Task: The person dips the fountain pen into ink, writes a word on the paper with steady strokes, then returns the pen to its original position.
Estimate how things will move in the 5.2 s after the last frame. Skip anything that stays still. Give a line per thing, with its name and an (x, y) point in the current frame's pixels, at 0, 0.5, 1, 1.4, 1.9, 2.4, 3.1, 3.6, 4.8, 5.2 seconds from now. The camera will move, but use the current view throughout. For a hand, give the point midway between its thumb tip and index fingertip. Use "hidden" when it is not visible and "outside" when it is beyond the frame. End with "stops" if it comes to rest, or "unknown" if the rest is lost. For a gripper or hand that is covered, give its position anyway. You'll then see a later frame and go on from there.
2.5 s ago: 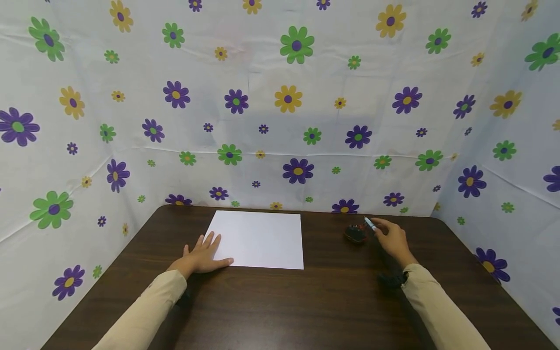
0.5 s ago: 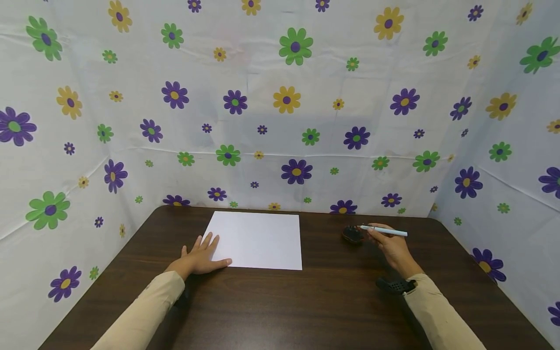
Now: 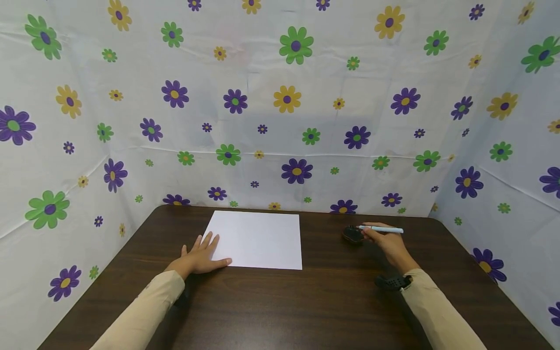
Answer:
light blue fountain pen: (382, 228) (375, 225) (371, 225) (368, 223) (372, 224) (373, 226) (371, 226) (371, 226) (300, 217) (280, 220)
right hand: (366, 227) (362, 231) (360, 235) (357, 232) (363, 233) (364, 238) (361, 237) (362, 236) (285, 221) (267, 226)

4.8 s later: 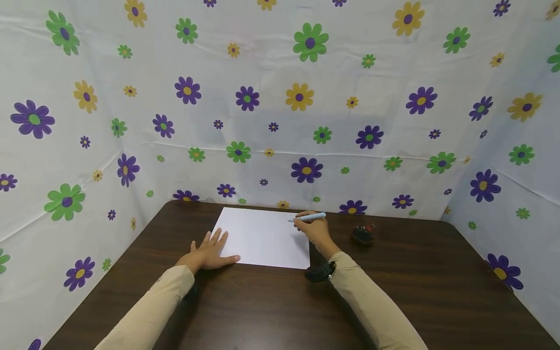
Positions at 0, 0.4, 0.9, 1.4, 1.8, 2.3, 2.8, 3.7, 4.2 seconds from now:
light blue fountain pen: (309, 217) (290, 219) (278, 223) (270, 225) (267, 223) (266, 223) (270, 223) (281, 223) (288, 222)
right hand: (294, 220) (276, 224) (265, 228) (260, 229) (258, 230) (258, 230) (263, 230) (275, 230) (282, 230)

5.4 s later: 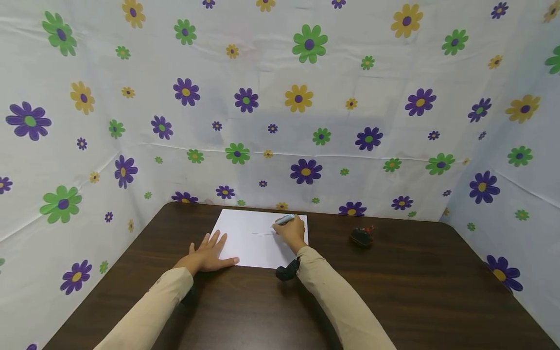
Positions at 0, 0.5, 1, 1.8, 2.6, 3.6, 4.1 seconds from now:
light blue fountain pen: (283, 221) (280, 221) (281, 223) (278, 225) (276, 229) stops
right hand: (274, 226) (271, 227) (270, 228) (269, 232) (265, 237) stops

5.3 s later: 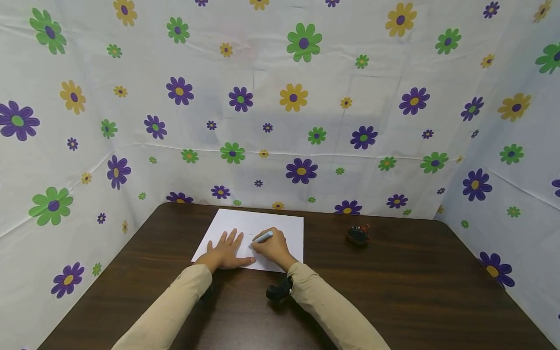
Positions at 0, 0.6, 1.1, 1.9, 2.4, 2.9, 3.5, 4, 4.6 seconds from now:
light blue fountain pen: (262, 238) (270, 231) (272, 232) (272, 232) (274, 235) (277, 236) (279, 238) (279, 238) (284, 225)
right hand: (250, 246) (257, 237) (261, 237) (262, 239) (265, 243) (268, 246) (270, 250) (270, 250) (271, 232)

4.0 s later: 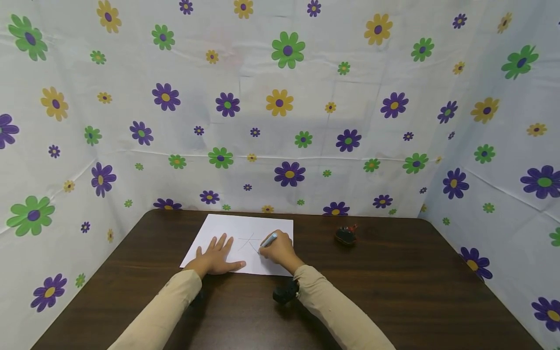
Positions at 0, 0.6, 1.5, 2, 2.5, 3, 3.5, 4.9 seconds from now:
light blue fountain pen: (269, 240) (273, 227) (328, 224) (362, 235) (376, 244) (379, 247) (377, 242) (366, 233)
right hand: (260, 253) (260, 235) (315, 224) (349, 235) (372, 240) (381, 237) (378, 235) (368, 233)

